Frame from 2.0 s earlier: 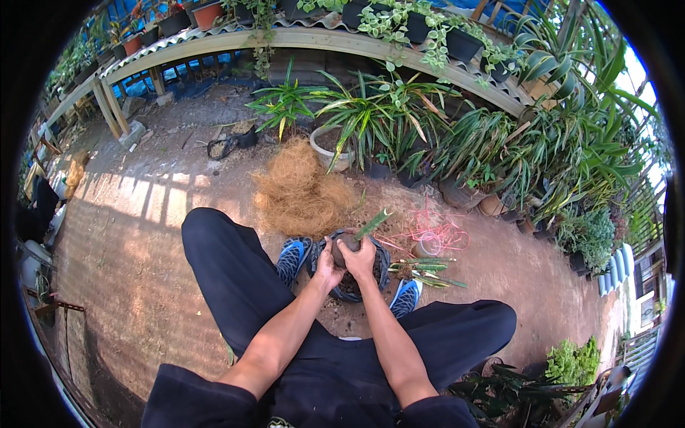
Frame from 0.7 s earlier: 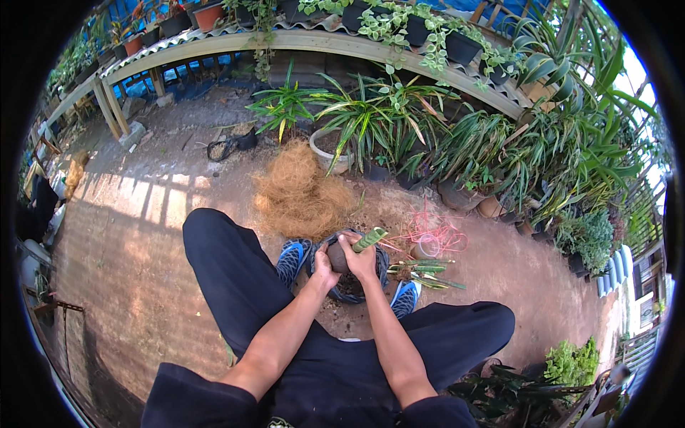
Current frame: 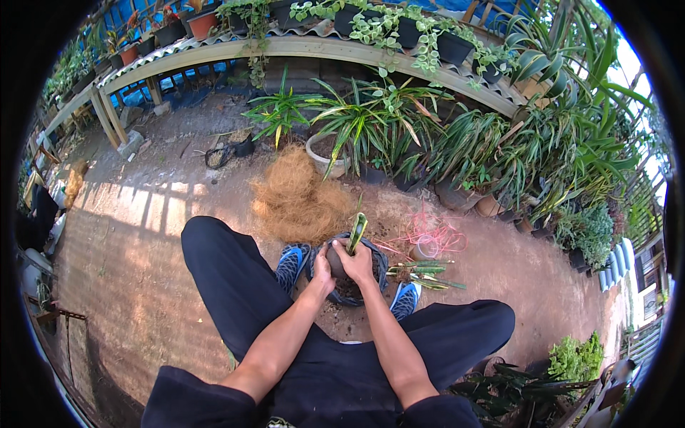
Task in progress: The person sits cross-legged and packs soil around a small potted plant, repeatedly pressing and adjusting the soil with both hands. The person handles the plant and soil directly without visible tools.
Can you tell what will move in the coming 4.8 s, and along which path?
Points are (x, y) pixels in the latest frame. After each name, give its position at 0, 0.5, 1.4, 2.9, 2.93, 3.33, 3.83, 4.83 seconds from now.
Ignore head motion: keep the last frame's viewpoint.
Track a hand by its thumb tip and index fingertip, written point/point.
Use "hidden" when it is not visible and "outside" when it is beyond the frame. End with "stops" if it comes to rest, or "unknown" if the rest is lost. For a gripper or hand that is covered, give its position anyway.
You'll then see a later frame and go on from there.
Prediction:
right hand: (337, 241)/(340, 240) (346, 236)/(348, 242) (349, 232)/(350, 238) (340, 242)/(343, 241) (336, 244)/(341, 241) (344, 238)/(348, 241) (338, 244)/(340, 244) (347, 236)/(347, 241)

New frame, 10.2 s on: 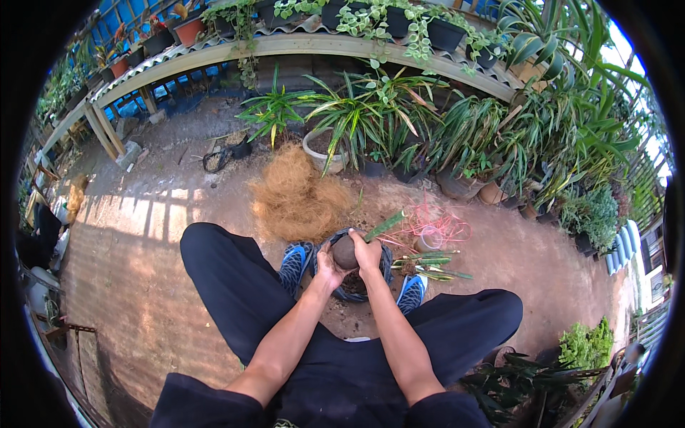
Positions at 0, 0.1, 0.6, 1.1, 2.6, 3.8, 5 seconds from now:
soil ball with snake plant cutting: (346, 251) (347, 248) (343, 254) (346, 247) (326, 248) (330, 253) (332, 250)
left hand: (327, 242)/(344, 238) (325, 238)/(340, 232) (333, 245)/(345, 240) (328, 240)/(344, 235) (308, 237)/(327, 236) (312, 240)/(331, 241) (315, 237)/(336, 237)
right hand: (351, 232)/(352, 235) (359, 226)/(357, 234) (333, 244)/(344, 235) (333, 241)/(350, 234) (365, 283)/(360, 264) (365, 274)/(360, 272) (372, 244)/(365, 244)

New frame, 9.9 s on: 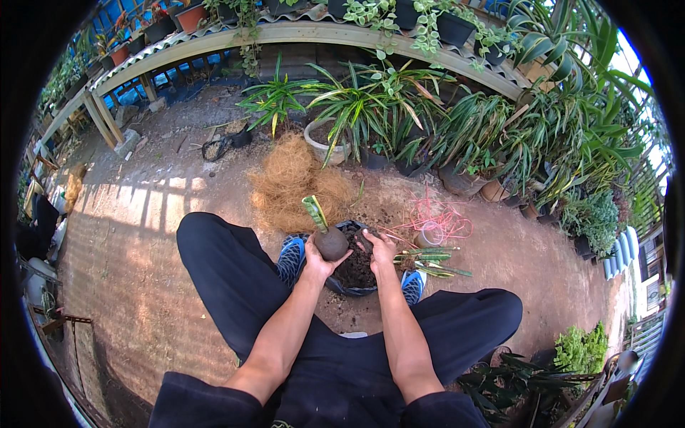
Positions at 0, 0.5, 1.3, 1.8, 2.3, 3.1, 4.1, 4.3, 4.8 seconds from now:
soil ball with snake plant cutting: (331, 244) (338, 246) (337, 245) (340, 254) (332, 248) (336, 243) (343, 243) stops
left hand: (314, 233)/(332, 230) (324, 236)/(343, 231) (325, 233)/(341, 228) (329, 232)/(347, 234) (314, 230)/(334, 226) (312, 227)/(335, 227) (326, 227)/(341, 229) (325, 223)/(339, 227) (318, 223)/(342, 227)
right hand: (364, 231)/(369, 229) (348, 233)/(351, 223) (351, 236)/(345, 219) (334, 244)/(334, 233) (328, 235)/(336, 226) (331, 236)/(341, 225) (334, 243)/(343, 223) (331, 245)/(344, 220) (331, 253)/(346, 218)

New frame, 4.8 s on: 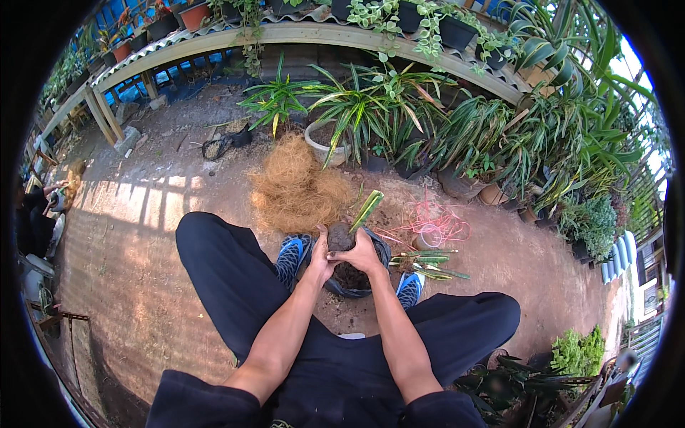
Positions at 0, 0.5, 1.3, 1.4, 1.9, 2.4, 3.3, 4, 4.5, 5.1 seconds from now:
right hand: (330, 253)/(346, 219) (327, 254)/(343, 221) (336, 241)/(343, 227) (336, 240)/(343, 228) (334, 250)/(343, 222) (337, 245)/(344, 224) (332, 252)/(348, 223) (333, 238)/(345, 220) (336, 230)/(341, 221) (333, 248)/(336, 222)

